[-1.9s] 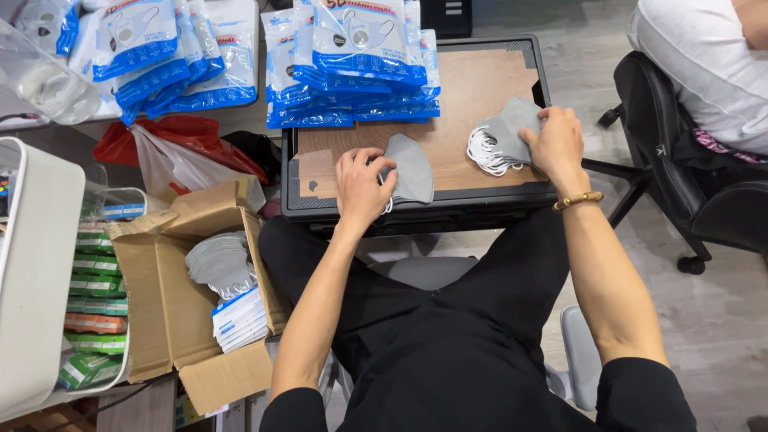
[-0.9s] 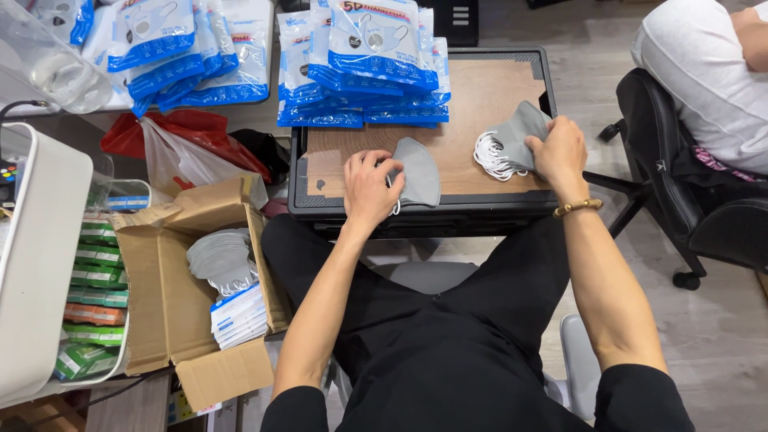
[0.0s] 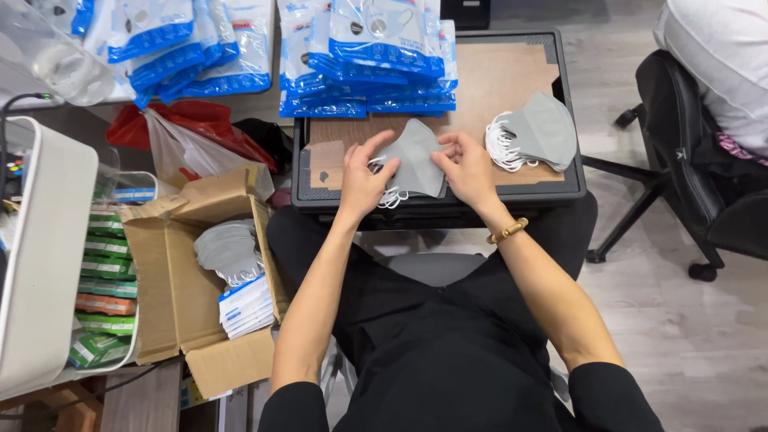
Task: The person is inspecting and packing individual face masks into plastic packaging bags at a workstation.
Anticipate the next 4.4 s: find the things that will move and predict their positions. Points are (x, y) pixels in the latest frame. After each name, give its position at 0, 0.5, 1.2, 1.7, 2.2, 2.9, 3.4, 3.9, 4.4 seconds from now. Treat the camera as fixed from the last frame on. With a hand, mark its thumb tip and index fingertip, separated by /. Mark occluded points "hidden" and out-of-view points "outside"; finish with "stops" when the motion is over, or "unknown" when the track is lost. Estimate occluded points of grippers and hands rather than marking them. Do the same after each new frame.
gray face mask: (542, 130) (542, 130) (542, 130) (538, 124) (540, 124) (536, 122) (417, 155) stops
left hand: (399, 162)/(392, 132) (403, 166)/(404, 162) (414, 168)/(409, 156) (413, 169)/(409, 156) (414, 169)/(409, 156) (413, 169)/(407, 154) (375, 145)/(392, 133) (403, 158)/(404, 150) (412, 170)/(399, 162)
right hand: (434, 155)/(441, 142) (435, 157)/(439, 147) (549, 128)/(568, 115) (547, 129)/(569, 113) (547, 128)/(565, 114) (543, 125)/(558, 121) (434, 148)/(433, 142) (436, 153)/(439, 148) (429, 163)/(438, 160)

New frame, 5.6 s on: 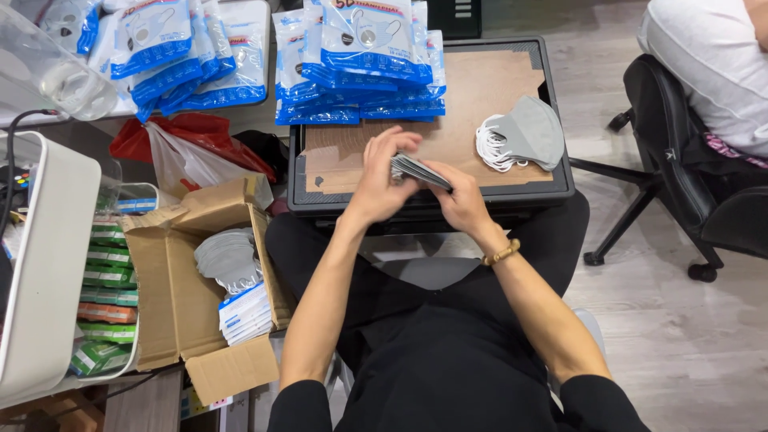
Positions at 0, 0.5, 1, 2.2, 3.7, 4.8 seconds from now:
stack of gray face masks: (420, 173) (430, 206) (444, 230) (460, 260) (447, 257) (411, 179)
left hand: (421, 181)/(416, 153) (464, 220)/(446, 176) (452, 271)/(452, 191) (495, 298)/(484, 225) (484, 296)/(480, 218) (406, 174)/(394, 158)
right hand: (423, 179)/(417, 163) (425, 220)/(420, 198) (446, 240)/(448, 212) (443, 256)/(441, 234) (435, 272)/(448, 235) (532, 135)/(560, 120)

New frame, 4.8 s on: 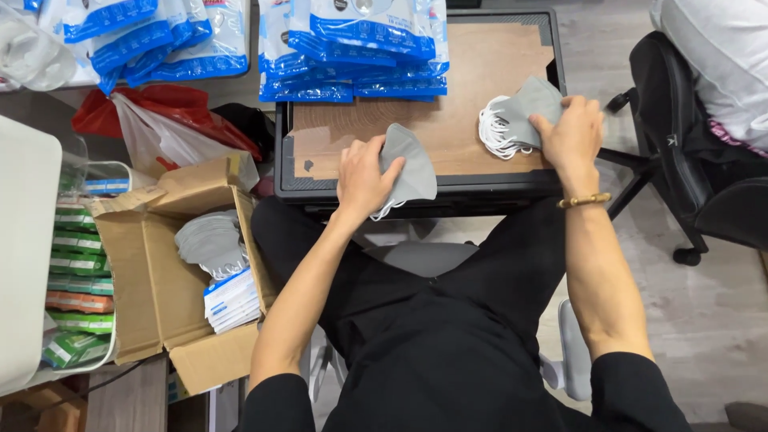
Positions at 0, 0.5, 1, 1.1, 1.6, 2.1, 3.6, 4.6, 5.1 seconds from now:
gray face mask: (532, 108) (532, 113) (422, 158) (407, 158) (410, 154) (536, 109) (535, 114) (529, 118) (442, 184)
left hand: (402, 160)/(388, 142) (403, 160)/(390, 141) (395, 163)/(388, 143) (382, 166)/(387, 143) (388, 166)/(385, 141) (398, 159)/(386, 142) (399, 161)/(388, 144) (398, 162)/(387, 144) (394, 155)/(388, 148)
right hand: (535, 119)/(566, 104) (556, 101)/(563, 92) (433, 146)/(433, 146) (420, 148)/(422, 146) (435, 139)/(437, 143) (562, 93)/(571, 93) (540, 115)/(562, 88) (547, 102)/(552, 100) (446, 142)/(448, 143)

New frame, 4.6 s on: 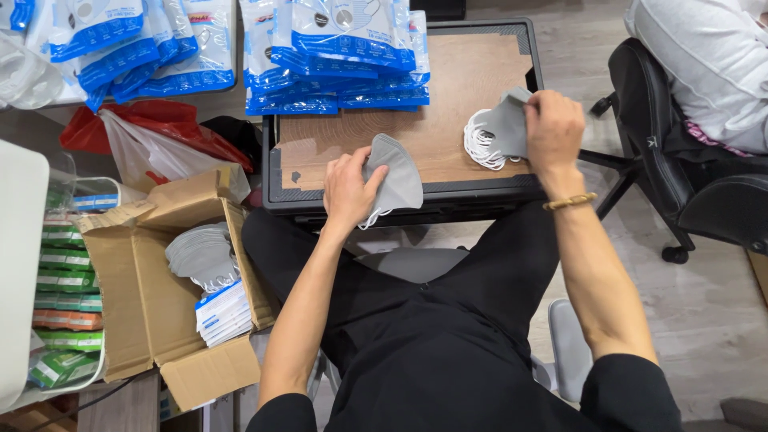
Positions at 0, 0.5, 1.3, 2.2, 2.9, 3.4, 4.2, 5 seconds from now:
stack of gray face masks: (394, 175) (386, 171) (375, 182) (356, 182) (317, 205) (346, 223) (404, 161) (443, 157)
gray face mask: (510, 124) (427, 190) (382, 178) hidden hidden hidden hidden hidden
blue and white plastic packaging bag: (223, 312) (223, 312) (223, 312) (223, 312) (223, 312) (223, 312) (233, 304) (333, 147)
left hand: (384, 170)/(373, 153) (380, 164)/(374, 156) (368, 159)/(376, 161) (363, 196)/(368, 190) (345, 188)/(338, 176) (336, 218)/(337, 204) (209, 293)/(215, 293) (399, 191)/(369, 174)
right hand: (527, 108)/(532, 106) (429, 149)/(431, 150) (387, 150)/(399, 149) (386, 174)/(379, 159) (357, 231)/(353, 180) (349, 219)/(346, 202) (408, 160)/(402, 136) (440, 156)/(438, 137)

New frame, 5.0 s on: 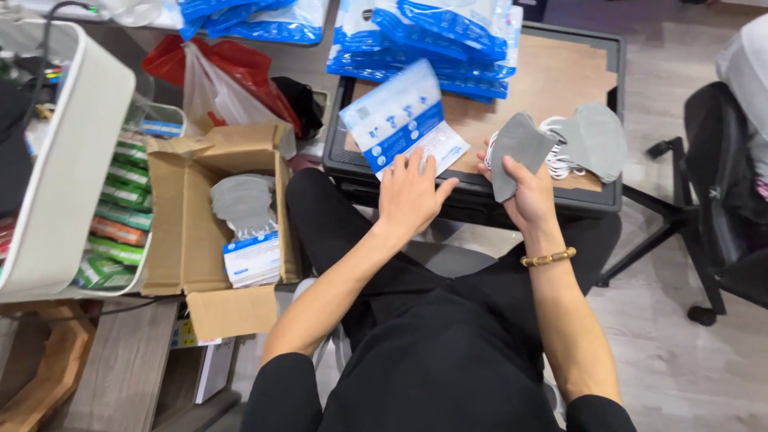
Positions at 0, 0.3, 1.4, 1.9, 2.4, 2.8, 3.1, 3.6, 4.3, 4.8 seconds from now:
stack of gray face masks: (518, 152) (521, 150) (455, 210) stops
blue and white plastic packaging bag: (403, 124) (407, 125) (406, 133) (407, 135) (407, 136) (410, 135) (410, 136) (408, 134) (406, 138) (401, 141)
left hand: (456, 180)/(430, 158) (432, 179)/(429, 164) (425, 185)/(419, 177) (419, 183)/(417, 183) (424, 179)/(419, 181) (423, 174)/(420, 176) (422, 171)/(418, 169) (426, 173)/(420, 171) (425, 175)/(419, 179) (409, 155)/(406, 163)
right hand: (504, 155)/(505, 136) (503, 164)/(518, 128) (471, 211)/(449, 204) (464, 212)/(449, 207) (467, 212)/(451, 206) (473, 221)/(452, 204) (472, 215)/(452, 200) (460, 209)/(443, 195) (455, 215)/(443, 202) (456, 219)/(442, 200)

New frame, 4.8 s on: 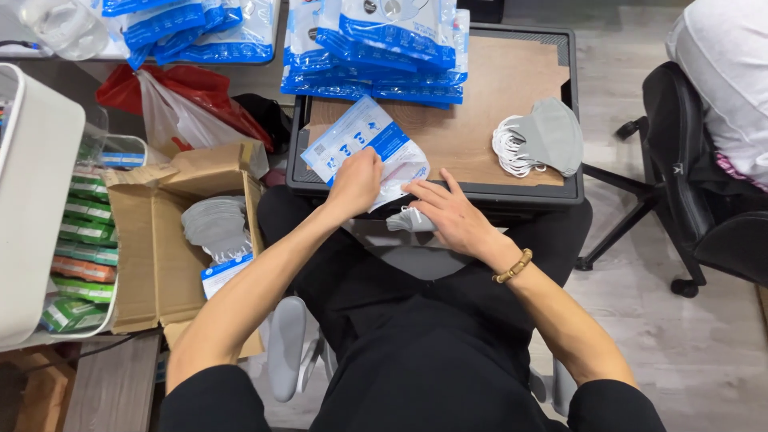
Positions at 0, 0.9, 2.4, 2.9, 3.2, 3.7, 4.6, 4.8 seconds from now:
stack of gray face masks: (410, 221) (419, 182) hidden (417, 183) (416, 196) hidden hidden hidden
blue and white plastic packaging bag: (365, 152) (379, 149) (379, 160) (375, 166) (389, 173) (408, 167) (436, 195) (442, 202)
left hand: (375, 165)/(374, 173) (381, 184)/(388, 183) (399, 187)/(410, 173) (390, 193)/(391, 172) (407, 195)/(409, 175) (420, 190)/(414, 164) (406, 186)/(404, 164) (422, 185)/(417, 173)
right hand: (429, 224)/(412, 207) (428, 197)/(426, 185) (432, 178)/(439, 175) (424, 202)/(440, 186) (423, 193)/(416, 186) (433, 224)/(448, 171) (446, 150)/(443, 159) (442, 158)/(443, 170)

